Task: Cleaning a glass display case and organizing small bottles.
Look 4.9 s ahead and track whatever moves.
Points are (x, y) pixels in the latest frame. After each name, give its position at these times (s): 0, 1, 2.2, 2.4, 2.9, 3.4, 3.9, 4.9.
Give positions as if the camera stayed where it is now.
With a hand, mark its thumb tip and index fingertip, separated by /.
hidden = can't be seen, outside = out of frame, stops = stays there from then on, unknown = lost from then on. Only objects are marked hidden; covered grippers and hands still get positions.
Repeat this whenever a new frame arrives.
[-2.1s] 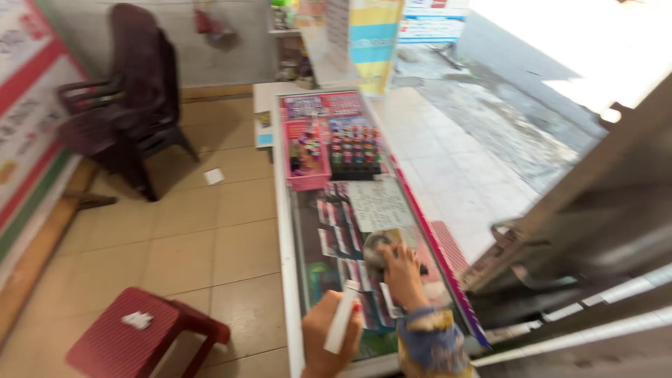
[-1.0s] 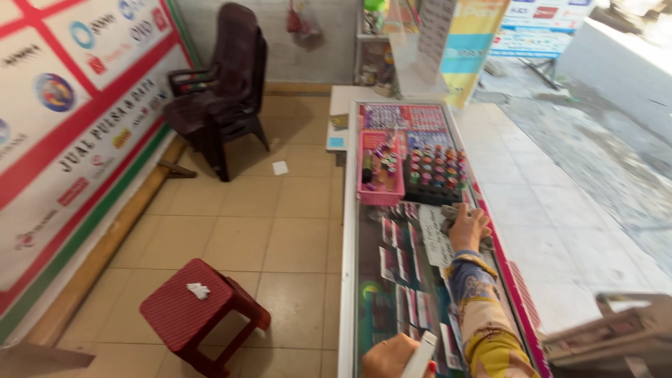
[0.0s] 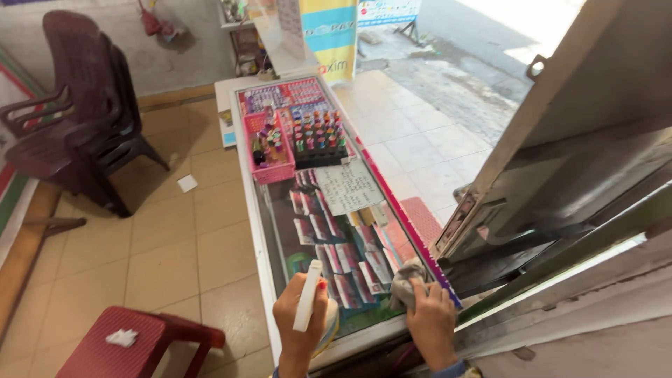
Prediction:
clear spray bottle with white trigger: (318, 312) (300, 288) (328, 302) (338, 309) (361, 180) (308, 155) stops
grey cleaning cloth: (407, 281) (356, 180) (416, 294) (391, 307) (386, 252) (352, 227) (311, 206) (309, 207)
pink plastic basket: (269, 147) (269, 147) (269, 147) (269, 147) (269, 147) (269, 147) (266, 148) (283, 232)
green bottle with black cap: (257, 151) (257, 151) (257, 151) (257, 151) (257, 151) (257, 151) (256, 155) (275, 240)
left hand: (321, 283)/(319, 286) (332, 285)/(326, 285) (321, 275)/(321, 276) (323, 269)/(325, 273) (380, 172)/(371, 169) (314, 186)/(304, 165) (286, 189)/(288, 183) (325, 297)/(319, 287)
right hand: (411, 304)/(414, 280) (367, 191)/(365, 174) (414, 303)/(418, 286) (389, 319)/(391, 308) (394, 258)/(399, 250) (374, 246)/(383, 230) (337, 237)/(337, 204) (331, 228)/(336, 207)

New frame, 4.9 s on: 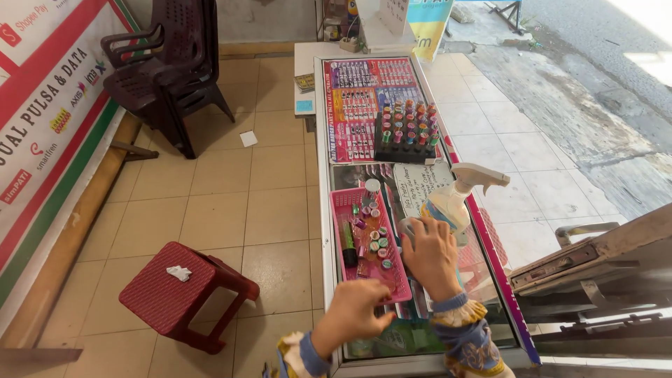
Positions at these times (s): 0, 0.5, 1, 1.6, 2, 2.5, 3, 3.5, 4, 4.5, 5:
pink plastic basket: (369, 246) (355, 240) (364, 241) (370, 242) (367, 241) (369, 241) (368, 240) (364, 239) stops
green bottle with black cap: (349, 244) (345, 235) (341, 228) stops
bunch of perfume vials with multicolored caps: (378, 246) (357, 236) (398, 218) (443, 231) (437, 229) stops
bunch of perfume vials with pinkish caps: (369, 215) (367, 210) (367, 210) (367, 210) (367, 210) (367, 210) (367, 210) (367, 210) (362, 213) (371, 228) (396, 188)
left hand: (390, 316)/(384, 303) (365, 244)/(353, 224) (375, 243)/(363, 224) (380, 246)/(371, 227) (378, 245)/(371, 231) (381, 246)/(370, 231) (376, 243)/(367, 224) (368, 242)/(356, 219) (367, 243)/(355, 219) (370, 245)/(357, 220) (373, 245)/(361, 224)
right hand: (405, 241)/(414, 219) (366, 249)/(365, 230) (403, 221)/(410, 220) (448, 228)/(451, 232) (444, 226)/(449, 228) (445, 220)/(449, 221) (434, 221)/(451, 215) (374, 229)/(378, 216) (358, 230)/(358, 217) (369, 223)/(376, 220) (390, 183)/(399, 186)

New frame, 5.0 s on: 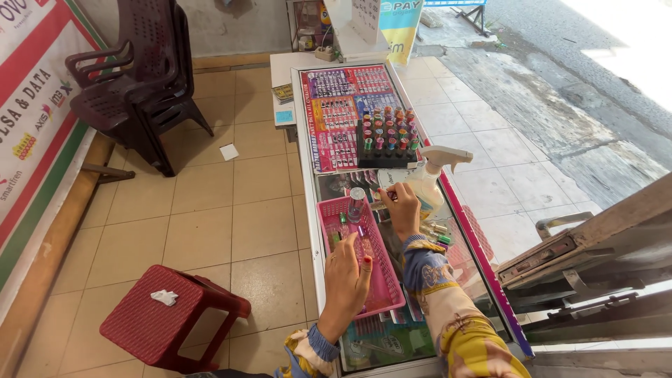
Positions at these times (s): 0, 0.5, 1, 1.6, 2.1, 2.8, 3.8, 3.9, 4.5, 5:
small vial with green cap: (343, 222) (343, 222) (343, 222) (343, 222) (342, 223) (394, 203) (386, 199) (386, 199) hidden hidden
small vial with purple cap: (362, 235) (362, 235) (362, 235) (362, 235) (362, 235) (362, 235) (363, 268) (363, 271) (396, 210) (386, 212)
left hand: (370, 256)/(355, 234) (371, 254)/(350, 228) (360, 255)/(340, 228) (365, 257)/(345, 228) (361, 254)/(343, 227) (357, 257)/(342, 230) (349, 263)/(340, 227) (348, 263)/(339, 227) (346, 261)/(340, 228) (340, 265)/(337, 227)
right hand: (380, 190)/(390, 192) (387, 205)/(380, 192) (359, 223)/(360, 223) (343, 240)/(349, 232) (341, 240)/(350, 237) (399, 212)/(404, 203) (369, 288)/(358, 270) (367, 284)/(362, 275) (401, 216)/(399, 203) (385, 227)/(380, 212)

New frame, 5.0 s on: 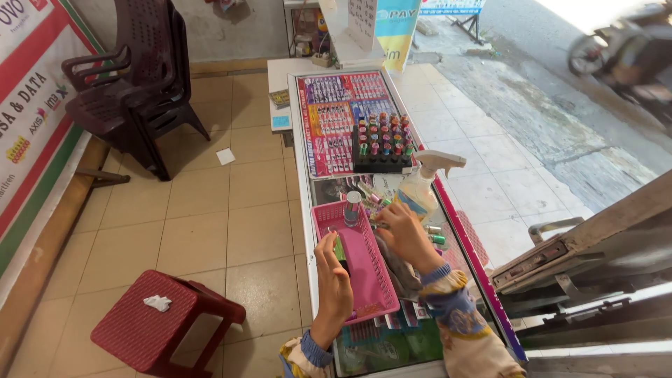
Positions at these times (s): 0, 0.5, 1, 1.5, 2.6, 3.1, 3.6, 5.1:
grey cleaning cloth: (398, 267) (398, 267) (398, 267) (398, 267) (398, 243) (400, 235) (391, 274) (406, 260)
green bottle with black cap: (339, 252) (339, 252) (338, 252) (338, 251) (360, 258) (360, 258) hidden (381, 226)
small vial with purple cap: (354, 313) (355, 307) (396, 208) (391, 211) hidden hidden hidden hidden
left hand: (337, 270)/(334, 233) (335, 270)/(332, 233) (334, 269)/(332, 233) (332, 271)/(329, 233) (369, 266)/(363, 252) (369, 268)/(365, 252) (382, 276)/(380, 257) (353, 215)/(339, 190)
right hand: (382, 233)/(377, 217) (349, 319)/(352, 315) (393, 210)/(400, 203) (350, 264)/(352, 253) (385, 260)/(394, 236) (415, 229)/(409, 221) (376, 238)/(378, 242) (374, 238)/(383, 227)

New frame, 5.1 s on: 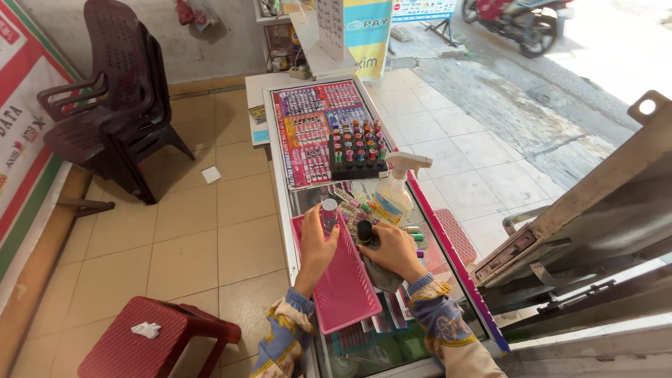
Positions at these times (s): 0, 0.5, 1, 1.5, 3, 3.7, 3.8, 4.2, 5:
grey cleaning cloth: (382, 271) (392, 255) (373, 277) (423, 263) (319, 293) (277, 238) (285, 257) (270, 234) (275, 230)
pink plastic basket: (336, 273) (336, 273) (336, 273) (336, 273) (257, 250) (276, 266) (275, 266) (280, 264) (276, 259)
clear bottle with silver cap: (329, 215) (336, 230) (351, 252) (388, 252) (371, 263) stops
left hand: (337, 226)/(320, 203) (343, 232)/(337, 216) (359, 268)/(357, 247) (390, 256)/(384, 239) (247, 249)/(222, 226) (259, 263)/(239, 228) (257, 263)/(236, 229) (266, 253)/(233, 223) (272, 245)/(229, 226)
right hand: (358, 248)/(367, 235) (382, 229)/(387, 221) (369, 260)/(370, 243) (428, 242)/(424, 233) (313, 291)/(303, 276) (278, 269)/(264, 247) (290, 286)/(273, 264) (277, 247)/(269, 226) (271, 248)/(270, 220)

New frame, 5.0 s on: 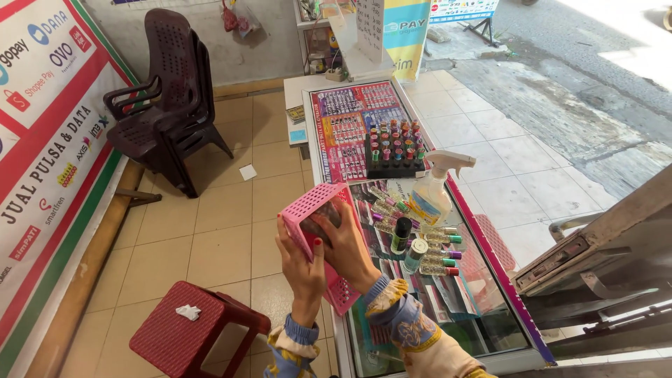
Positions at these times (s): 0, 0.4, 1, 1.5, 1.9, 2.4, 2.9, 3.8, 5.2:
grey cleaning cloth: (320, 223) (329, 229) (338, 287) (325, 233) (329, 270) (316, 233) (339, 285) (332, 294) (348, 279)
left hand: (318, 236)/(278, 216) (324, 250)/(288, 217) (323, 243)/(290, 216) (324, 253)/(292, 219) (306, 256)/(269, 223) (316, 254)/(281, 220) (318, 264)/(284, 224) (317, 261)/(278, 235) (329, 269)/(290, 241)
right hand: (315, 240)/(316, 212) (326, 239)/(322, 213) (334, 286)/(335, 272) (319, 243)/(312, 224) (326, 279)/(320, 254) (304, 245)/(298, 224) (324, 304)/(320, 286) (331, 298)/(327, 284) (351, 290)/(351, 268)

